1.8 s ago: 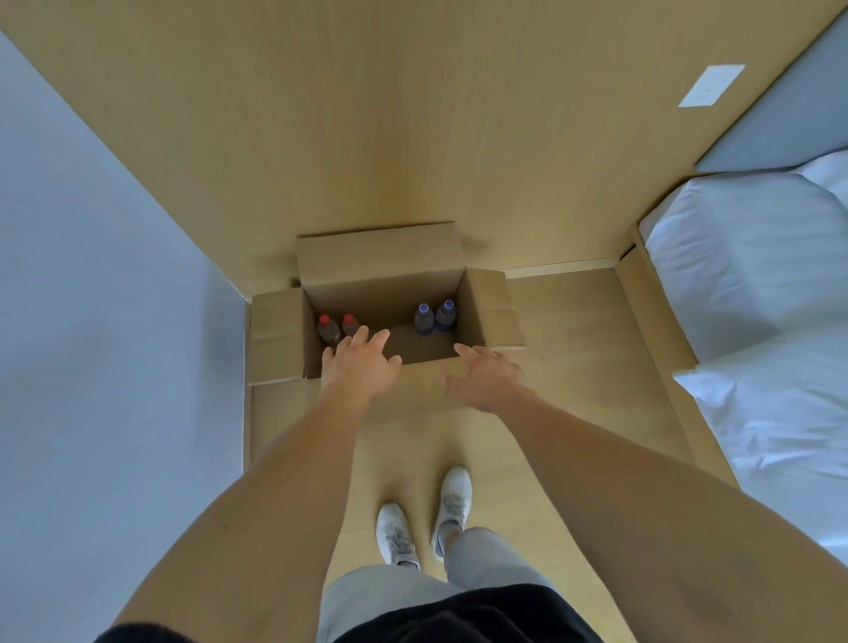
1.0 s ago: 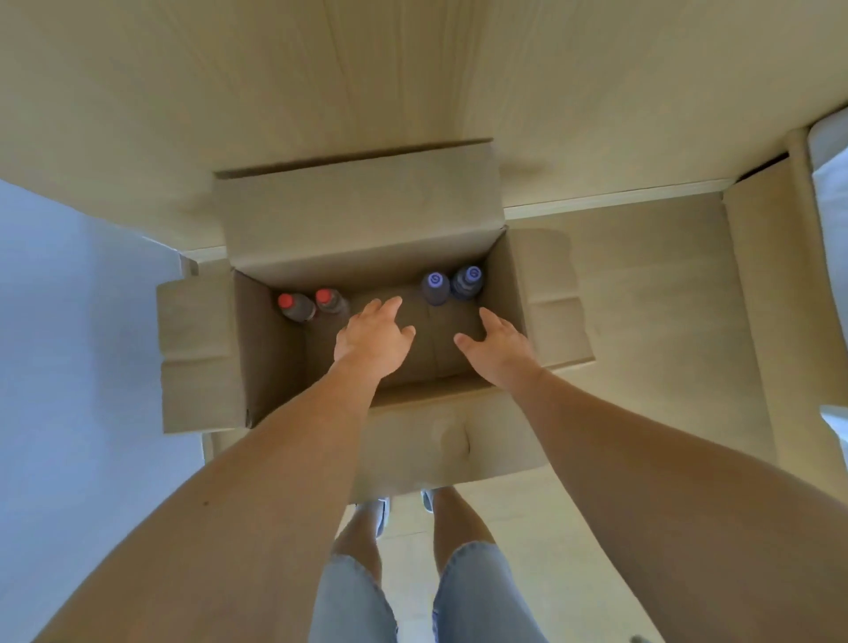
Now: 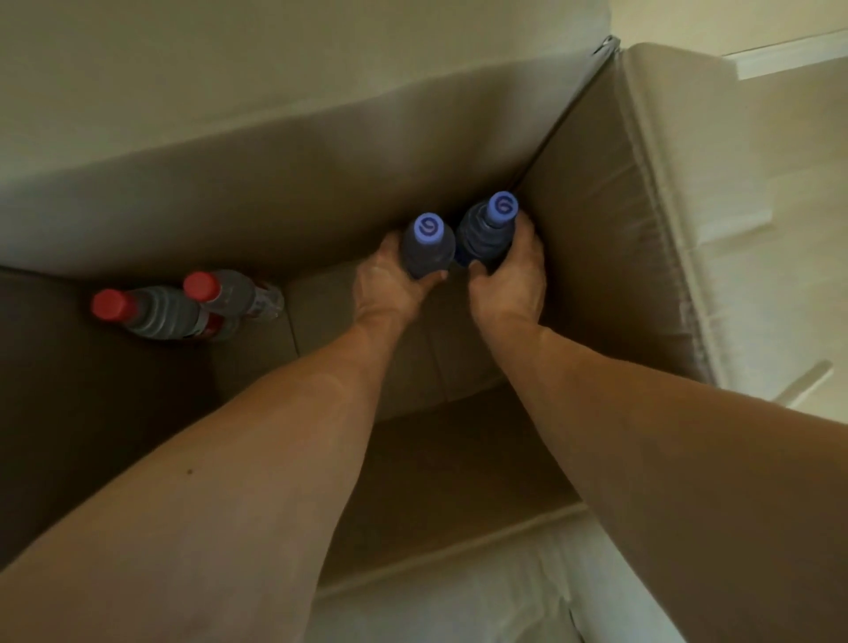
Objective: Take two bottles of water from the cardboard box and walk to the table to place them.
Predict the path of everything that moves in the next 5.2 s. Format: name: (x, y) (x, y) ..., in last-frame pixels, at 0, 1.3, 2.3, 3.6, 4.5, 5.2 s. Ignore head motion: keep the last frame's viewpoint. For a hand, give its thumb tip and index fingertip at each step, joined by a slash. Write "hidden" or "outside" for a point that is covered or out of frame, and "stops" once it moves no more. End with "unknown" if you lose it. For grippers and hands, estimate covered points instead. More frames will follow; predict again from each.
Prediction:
blue-capped Ganten water bottle: (428, 247) (353, 298) (271, 181) hidden hidden hidden
blue-capped Ganten water bottle: (488, 229) (443, 268) (482, 204) hidden hidden hidden
left hand: (447, 274)/(408, 236) (371, 328)/(337, 283) (307, 103)/(332, 146) unknown
right hand: (477, 262)/(521, 209) (426, 304)/(448, 244) (488, 76)/(429, 143) unknown

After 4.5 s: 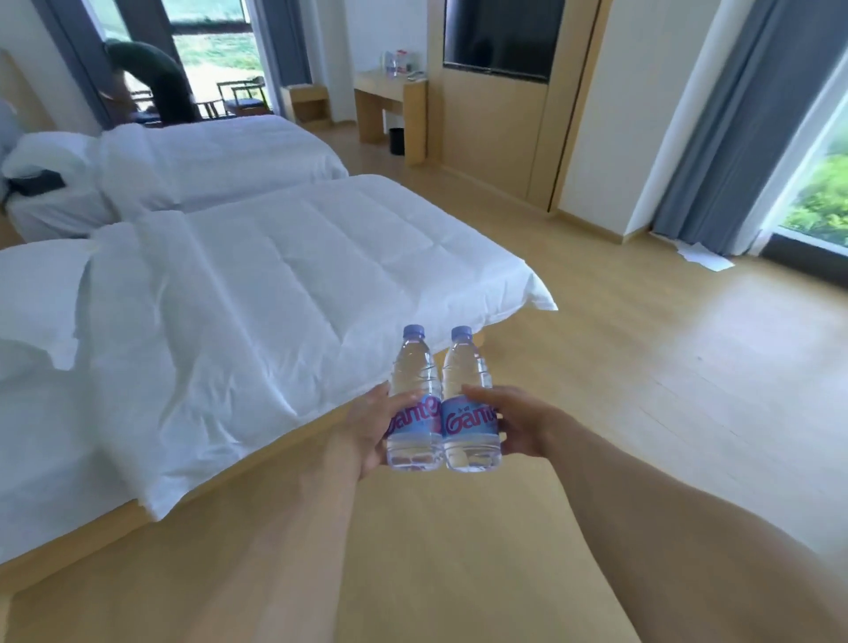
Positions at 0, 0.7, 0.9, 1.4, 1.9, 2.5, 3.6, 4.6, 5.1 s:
blue-capped Ganten water bottle: (415, 402) (618, 330) (631, 310) (627, 254) (641, 223) (648, 186) (582, 145) (518, 121) (486, 113)
blue-capped Ganten water bottle: (469, 402) (667, 347) (678, 325) (663, 268) (671, 235) (673, 194) (598, 146) (530, 119) (498, 111)
left hand: (423, 398)/(417, 397) (630, 317)/(615, 326) (644, 298)/(628, 310) (640, 239)/(626, 252) (656, 211)/(639, 222) (659, 174)/(647, 185) (589, 133)/(580, 144) (522, 110)/(515, 122) (488, 106)/(483, 112)
right hand: (456, 393)/(458, 401) (659, 334)/(653, 350) (672, 310)/(665, 328) (661, 252)/(655, 271) (669, 223)/(663, 239) (671, 181)/(664, 199) (596, 137)/(594, 150) (527, 114)/(527, 123) (494, 105)/(494, 114)

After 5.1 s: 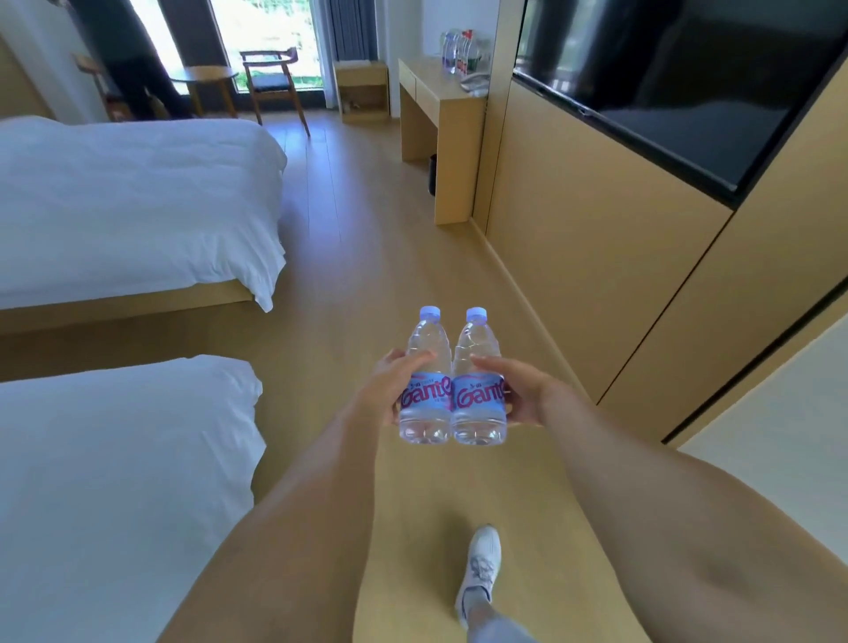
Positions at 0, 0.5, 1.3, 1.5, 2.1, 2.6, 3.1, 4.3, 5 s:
blue-capped Ganten water bottle: (427, 378) (410, 264) (373, 183) (366, 169) (349, 135) (341, 113) (335, 93) (394, 69) (420, 53)
blue-capped Ganten water bottle: (478, 379) (446, 261) (398, 180) (389, 164) (368, 133) (358, 110) (350, 95) (405, 73) (425, 55)
left hand: (438, 356)/(425, 362) (418, 249)/(406, 259) (380, 172)/(372, 181) (371, 158)/(365, 167) (354, 126)/(347, 134) (345, 103)/(340, 112) (339, 86)/(336, 92) (398, 63)/(396, 69) (422, 49)/(424, 52)
right hand: (464, 362)/(468, 375) (437, 248)/(439, 262) (391, 173)/(396, 180) (383, 158)/(388, 164) (363, 129)/(367, 134) (354, 105)/(356, 111) (346, 89)/(349, 96) (403, 68)/(405, 74) (423, 49)/(428, 58)

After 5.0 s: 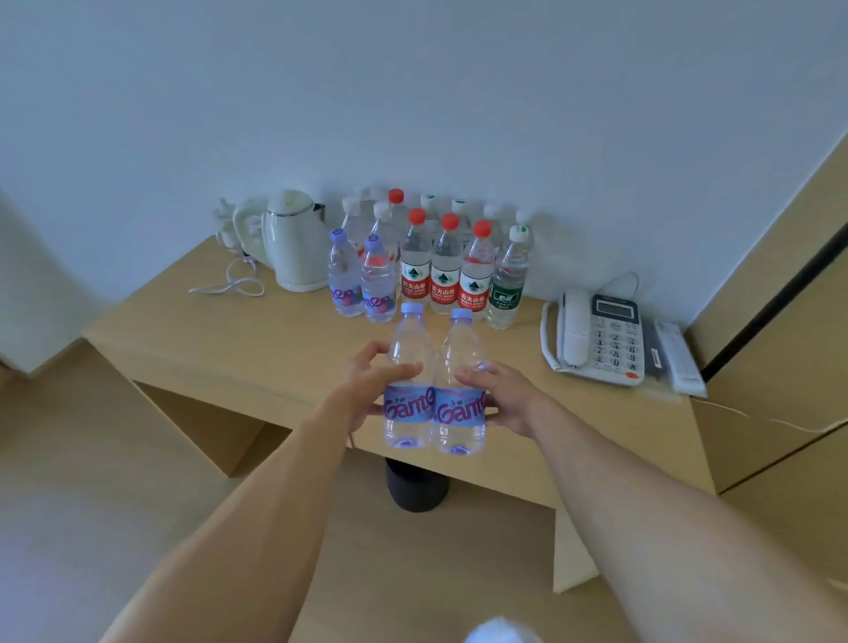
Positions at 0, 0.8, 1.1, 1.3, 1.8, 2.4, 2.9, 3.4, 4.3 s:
blue-capped Ganten water bottle: (409, 379) (413, 305) (410, 302) (407, 303) (403, 299) (409, 279) (404, 281) stops
blue-capped Ganten water bottle: (461, 384) (452, 302) (446, 305) (445, 306) (441, 300) (439, 298) (434, 283) stops
left hand: (422, 370)/(402, 361) (415, 323)/(406, 291) (409, 322)/(406, 290) (410, 319)/(405, 288) (415, 281)/(419, 263) (422, 260)/(422, 240) (416, 260)/(415, 242) (414, 258)/(410, 244) (412, 256)/(405, 244)
right hand: (449, 376)/(461, 380) (442, 320)/(460, 298) (437, 321)/(456, 299) (435, 320)/(457, 298) (441, 299)/(458, 285) (441, 299)/(455, 274) (438, 283)/(450, 261) stops

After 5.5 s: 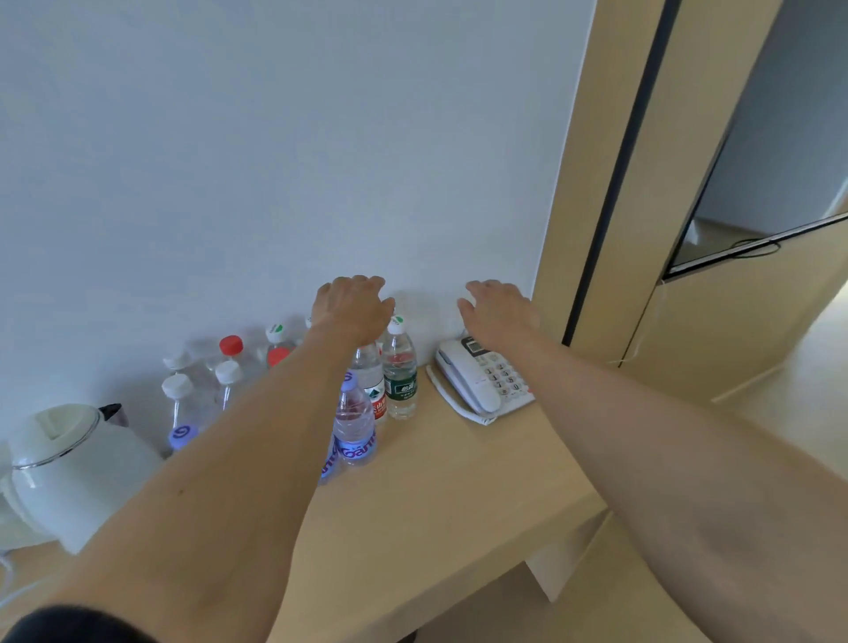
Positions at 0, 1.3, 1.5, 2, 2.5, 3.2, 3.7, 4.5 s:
left hand: (385, 294)/(376, 283) outside outside outside outside outside outside outside
right hand: (464, 295)/(471, 287) outside outside outside outside outside outside outside

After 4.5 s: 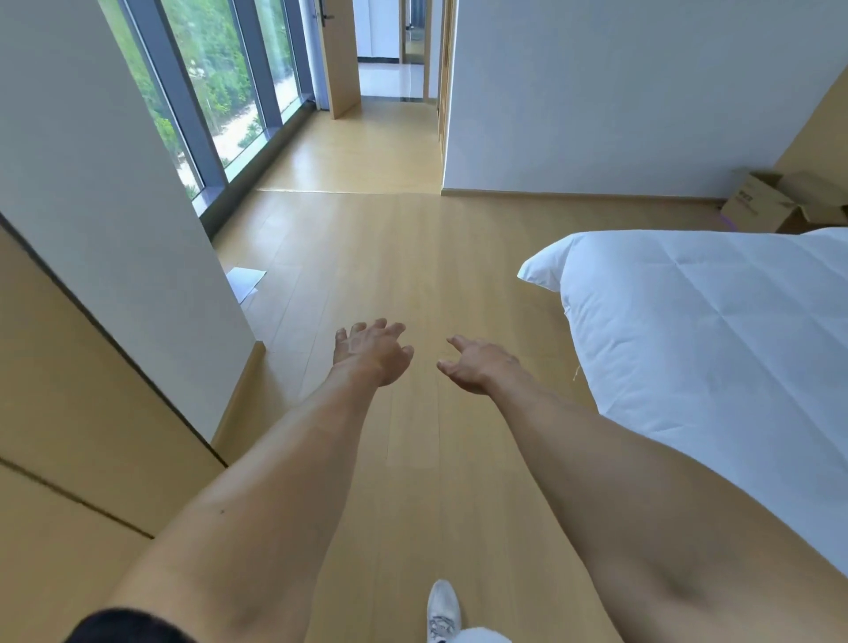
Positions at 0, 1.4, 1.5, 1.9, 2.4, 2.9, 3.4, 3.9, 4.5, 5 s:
left hand: (409, 342)/(401, 325) (431, 165)/(430, 161) (436, 158)/(435, 154) (464, 137)/(464, 133) (498, 124)/(500, 120) (526, 108)/(531, 107) (567, 100)/(572, 98) (607, 103)/(614, 102) (651, 99)/(659, 99) (683, 103)/(690, 104)
right hand: (439, 358)/(451, 336) (449, 170)/(459, 166) (453, 163)/(463, 160) (477, 142)/(485, 142) (508, 124)/(517, 123) (532, 111)/(544, 111) (572, 109)/(583, 110) (611, 109)/(625, 109) (653, 101)/(668, 103) (685, 107)/(698, 110)

